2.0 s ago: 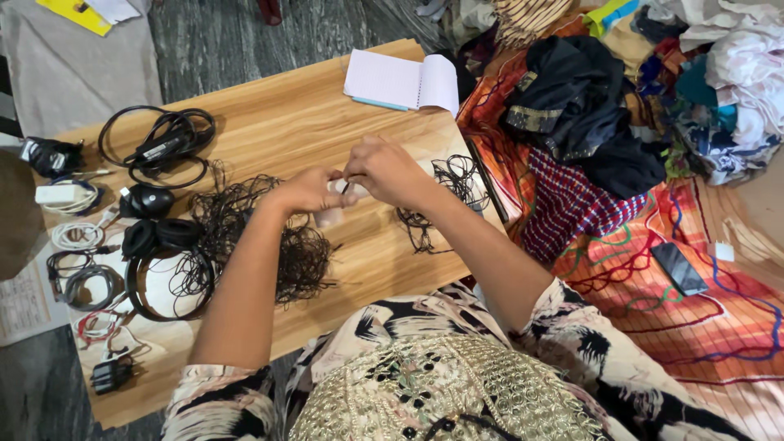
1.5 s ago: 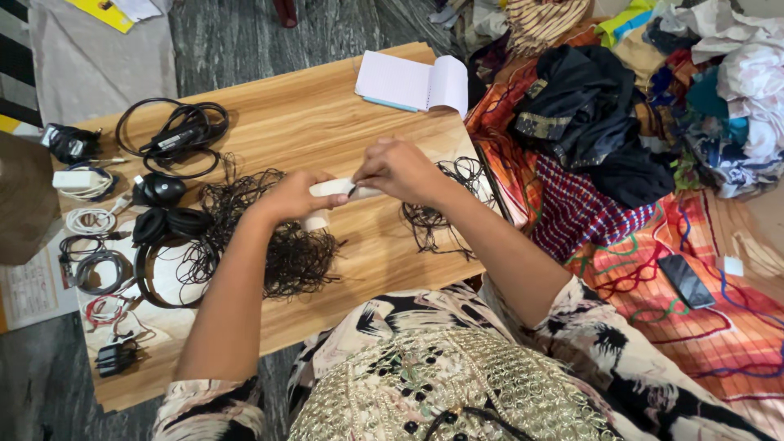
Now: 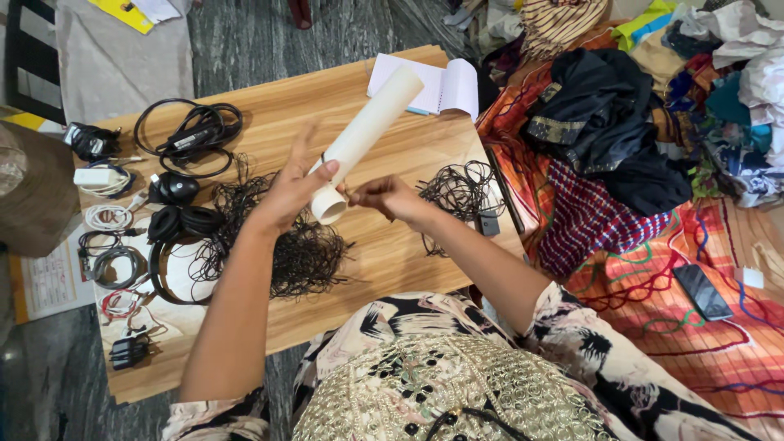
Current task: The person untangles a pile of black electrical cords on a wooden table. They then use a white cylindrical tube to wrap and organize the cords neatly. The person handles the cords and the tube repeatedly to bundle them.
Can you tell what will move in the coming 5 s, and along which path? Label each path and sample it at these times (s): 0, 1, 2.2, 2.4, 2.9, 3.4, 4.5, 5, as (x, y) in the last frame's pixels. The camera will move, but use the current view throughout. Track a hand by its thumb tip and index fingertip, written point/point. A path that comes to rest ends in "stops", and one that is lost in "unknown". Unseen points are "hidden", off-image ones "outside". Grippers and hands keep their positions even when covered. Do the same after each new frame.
white plastic tube with elbow end: (366, 132) (377, 174) (360, 183) (366, 192) (397, 229) (376, 153) (403, 209) (359, 171)
thin black cord with small control box: (456, 194) (457, 198) (446, 211) (442, 206) (443, 202) (456, 191) (440, 195) (456, 190)
left hand: (331, 165)/(328, 142) (345, 180)/(335, 155) (350, 187)/(332, 183) (359, 194)/(341, 186) (362, 212)/(358, 205) (331, 171)/(326, 168) (347, 193)/(352, 184) (335, 170)/(323, 175)
right hand: (355, 198)/(351, 201) (357, 188)/(357, 174) (376, 207)/(376, 200) (381, 189)/(386, 186) (366, 153)/(365, 148) (355, 199)/(349, 200) (373, 175)/(382, 176) (353, 208)/(359, 207)

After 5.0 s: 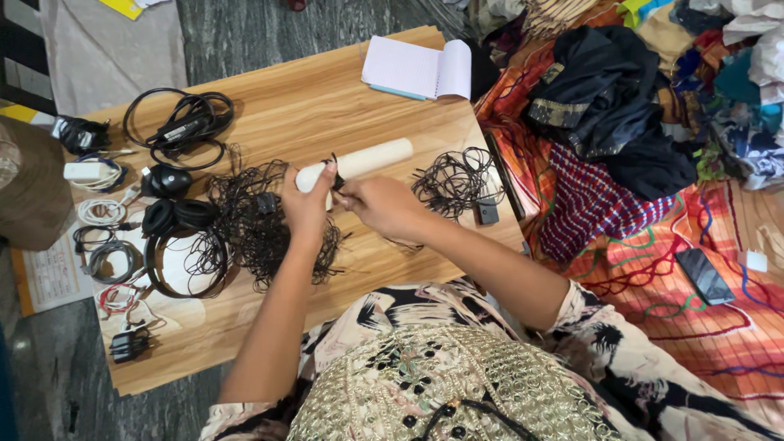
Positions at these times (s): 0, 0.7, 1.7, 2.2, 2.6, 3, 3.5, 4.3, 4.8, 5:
white plastic tube with elbow end: (354, 165) (394, 205) (357, 171) (396, 210) (375, 231) (336, 256) (373, 218) (351, 190) (383, 228) (389, 221)
thin black cord with small control box: (453, 183) (439, 190) (459, 179) (443, 194) (442, 200) (443, 206) (457, 182) (443, 200) stops
left hand: (329, 164)/(317, 170) (354, 191)/(351, 184) (339, 173)/(325, 175) (358, 203)/(353, 191) (354, 222)/(348, 211) (345, 242)/(327, 221) (335, 202)/(331, 190) (350, 196)/(326, 183) (361, 221)/(350, 212) (343, 212)/(337, 200)
right hand: (348, 203)/(355, 202) (365, 168)/(371, 165) (366, 195)/(373, 197) (370, 174)/(377, 177) (377, 179)/(380, 177) (384, 199)/(389, 186) (364, 204)/(362, 211) (382, 155)/(382, 161) (376, 159)/(374, 158) (371, 160)/(370, 164)

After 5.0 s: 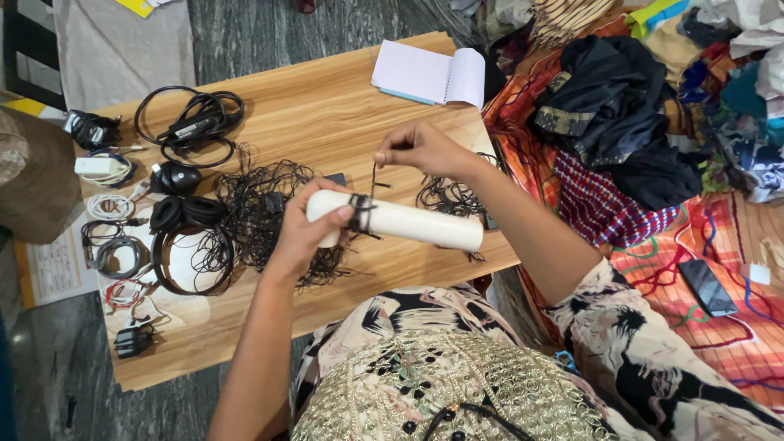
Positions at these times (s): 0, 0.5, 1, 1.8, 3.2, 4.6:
white plastic tube with elbow end: (394, 219) (352, 164) (393, 201) (343, 174) (399, 226) (345, 183)
thin black cord with small control box: (448, 197) (462, 181) (457, 213) (464, 182) (446, 199) (470, 186)
left hand: (349, 209)/(344, 197) (318, 176)/(306, 175) (361, 197)/(349, 189) (312, 179)/(300, 180) (347, 206)/(345, 208) (317, 184)/(305, 187)
right hand: (378, 158)/(377, 163) (360, 213)/(366, 214) (377, 179)/(383, 178) (367, 222)/(378, 223) (391, 163)/(388, 166) (371, 198)/(377, 201)

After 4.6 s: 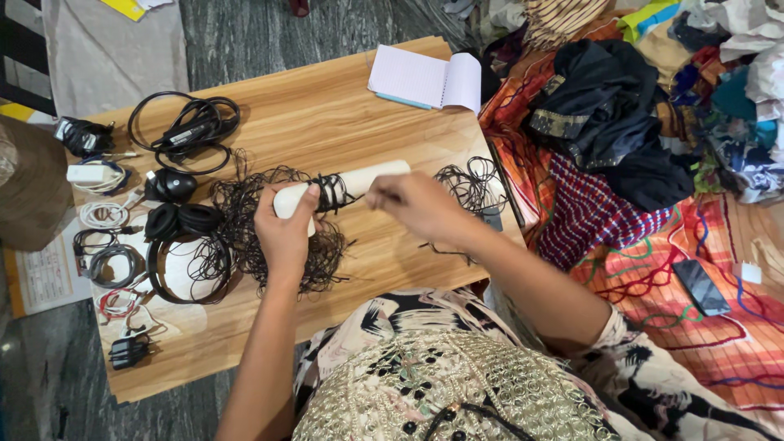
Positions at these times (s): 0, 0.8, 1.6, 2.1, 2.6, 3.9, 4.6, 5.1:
white plastic tube with elbow end: (343, 186) (386, 218) (347, 185) (396, 210) (362, 171) (382, 177) (407, 213) (382, 252)
thin black cord with small control box: (467, 189) (449, 200) (462, 189) (444, 191) (459, 193) (460, 196) (453, 202) (450, 213)
left hand: (315, 187)/(304, 190) (339, 204)/(336, 202) (325, 189)/(312, 195) (348, 203)/(346, 201) (317, 191)/(318, 194) (331, 189)/(328, 188) (372, 207)/(362, 203) (379, 242)/(361, 231)
right hand: (370, 201)/(375, 205) (378, 183)/(386, 185) (366, 214)/(378, 216) (382, 172)/(387, 181) (368, 213)/(371, 230) (372, 220)/(370, 231) (394, 176)/(401, 180) (401, 209)/(409, 204)

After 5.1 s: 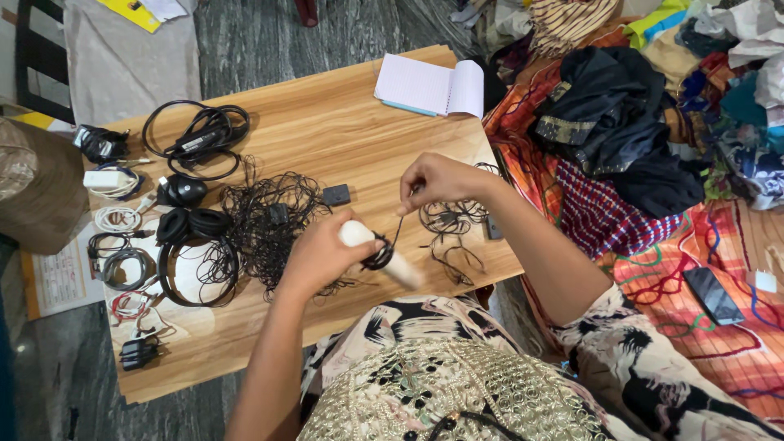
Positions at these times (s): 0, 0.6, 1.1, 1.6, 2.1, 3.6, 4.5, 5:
white plastic tube with elbow end: (382, 256) (367, 187) (353, 186) (391, 228) (396, 243) (415, 241) (418, 237) (409, 210)
thin black cord with small control box: (451, 217) (458, 200) (459, 198) (453, 207) (449, 209) (452, 208) (455, 205) (381, 215)
left hand: (379, 246)/(362, 234) (327, 194)/(324, 198) (329, 195)/(318, 198) (363, 216)/(354, 221) (364, 218)/(357, 220) (386, 226)/(376, 228) (380, 222)/(374, 224) (357, 211)/(356, 210)
right hand: (402, 212)/(410, 208) (368, 218)/(368, 224) (373, 242)/(373, 240) (405, 199)/(411, 196) (386, 188)/(391, 185) (412, 184)/(412, 180) (406, 174)/(405, 170) (402, 221)/(399, 220)

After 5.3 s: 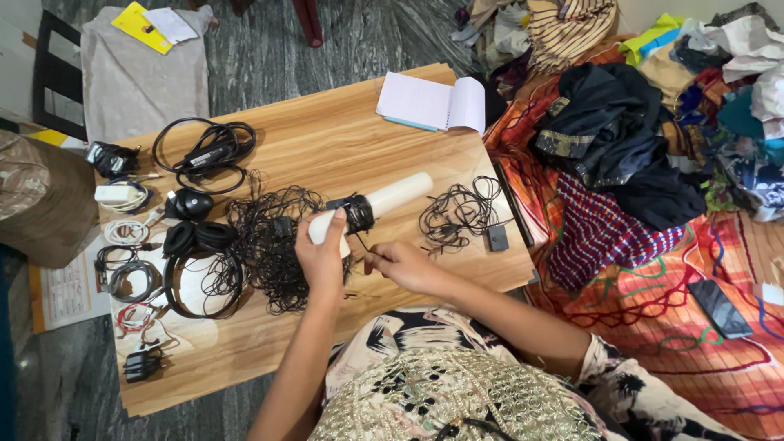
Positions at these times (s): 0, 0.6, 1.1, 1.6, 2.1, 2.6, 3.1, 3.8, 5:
white plastic tube with elbow end: (371, 205) (369, 228) (417, 246) (412, 252) (380, 255) (416, 240) (363, 199) (409, 242) (373, 213)
thin black cord with small control box: (456, 214) (382, 226) (395, 244) (392, 250) (382, 253) (382, 238) (355, 207) (399, 239) (362, 218)
left hand: (342, 212)/(332, 215) (372, 226)/(357, 226) (365, 232)/(370, 232) (375, 238)/(370, 238) (384, 245)/(357, 240) (356, 223)/(357, 221) (341, 199)/(332, 208) (390, 231)/(378, 232) (345, 212)/(336, 225)
right hand: (366, 256)/(370, 266) (384, 221)/(395, 219) (383, 215)/(393, 211) (410, 213)/(399, 207) (437, 224)/(436, 222) (384, 200)/(378, 201) (358, 260)/(369, 272) (398, 215)/(402, 210) (370, 262)/(376, 269)

